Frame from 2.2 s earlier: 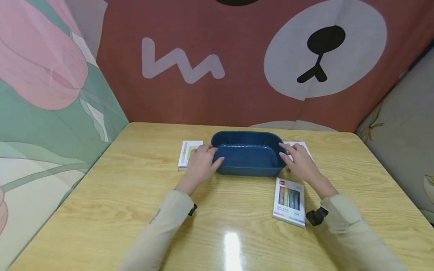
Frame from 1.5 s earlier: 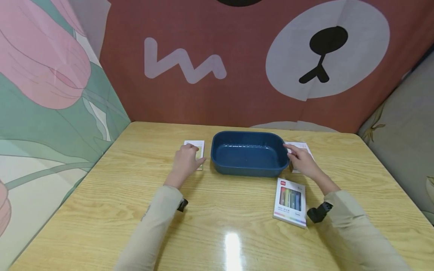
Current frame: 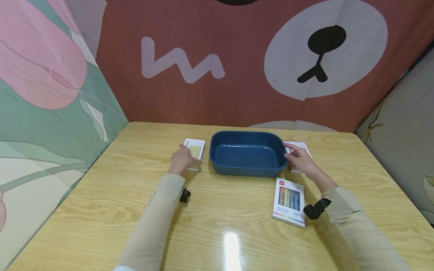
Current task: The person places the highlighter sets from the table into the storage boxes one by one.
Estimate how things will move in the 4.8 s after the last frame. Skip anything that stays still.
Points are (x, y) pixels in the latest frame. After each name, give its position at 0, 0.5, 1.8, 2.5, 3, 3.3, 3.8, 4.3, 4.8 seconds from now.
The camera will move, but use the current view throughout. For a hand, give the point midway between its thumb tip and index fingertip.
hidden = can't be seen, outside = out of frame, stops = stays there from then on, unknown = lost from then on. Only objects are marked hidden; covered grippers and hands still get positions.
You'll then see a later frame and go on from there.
white highlighter box with yellow label: (193, 154) (194, 152) (195, 151) (197, 133) (213, 140) (219, 143) (223, 148) (225, 148) (227, 148)
left hand: (192, 154) (194, 156) (188, 147) (189, 131) (206, 136) (213, 139) (221, 147) (224, 150) (225, 152)

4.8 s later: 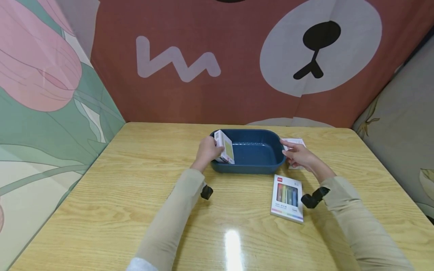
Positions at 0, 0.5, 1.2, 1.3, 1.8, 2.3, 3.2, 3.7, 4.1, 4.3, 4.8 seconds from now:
left hand: (222, 150) (222, 152) (220, 143) (218, 142) (213, 143) stops
right hand: (284, 146) (283, 145) (283, 146) (283, 146) (284, 146) (284, 146) (292, 147) (299, 148) (299, 152) (299, 153) (297, 156)

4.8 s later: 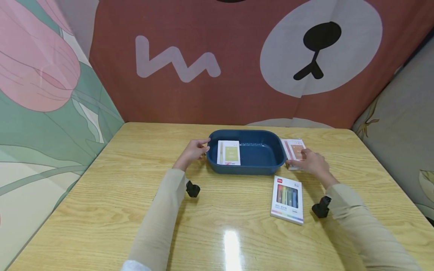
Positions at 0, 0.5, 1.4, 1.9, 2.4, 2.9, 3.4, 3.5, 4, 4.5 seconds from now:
white highlighter box with orange label: (296, 154) (296, 153) (296, 150) (297, 152) (298, 154) (300, 152) (304, 147) (305, 145) (299, 142) (286, 141)
right hand: (297, 157) (299, 156) (302, 153) (307, 150) (311, 152) (315, 149) (318, 145) (319, 144) (313, 140) (300, 139)

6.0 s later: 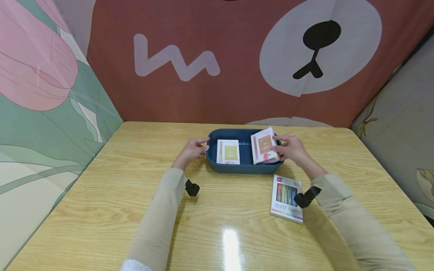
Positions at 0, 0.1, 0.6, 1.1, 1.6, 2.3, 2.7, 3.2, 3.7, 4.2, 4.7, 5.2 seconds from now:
white highlighter box with orange label: (264, 146) (264, 146) (261, 148) (261, 148) (258, 152) stops
right hand: (275, 142) (274, 142) (270, 145) (269, 146) (269, 150) (271, 148) (273, 155) (281, 165) (286, 172) (292, 181) stops

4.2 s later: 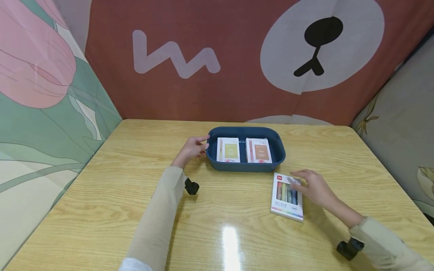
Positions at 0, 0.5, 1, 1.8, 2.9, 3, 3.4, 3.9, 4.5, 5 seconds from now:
multicolor highlighter box with window: (288, 196) (288, 196) (288, 196) (287, 196) (290, 195) (290, 195) (289, 194) (294, 192) (301, 191) (307, 185)
right hand: (293, 180) (294, 182) (292, 181) (291, 182) (299, 181) (299, 180) (298, 182) (307, 178) (313, 175) (319, 169)

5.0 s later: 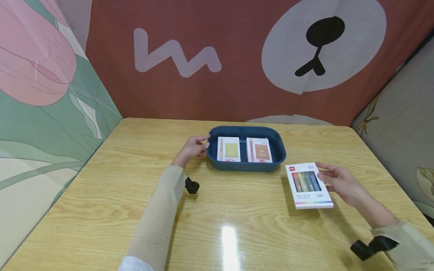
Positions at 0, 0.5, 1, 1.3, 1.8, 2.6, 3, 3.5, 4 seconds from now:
multicolor highlighter box with window: (308, 185) (307, 173) (297, 163) (290, 156) (280, 148) (269, 143) (266, 144) (264, 145) (261, 147)
right hand: (320, 169) (319, 156) (310, 146) (303, 140) (292, 133) (281, 130) (276, 133) (274, 135) (270, 144)

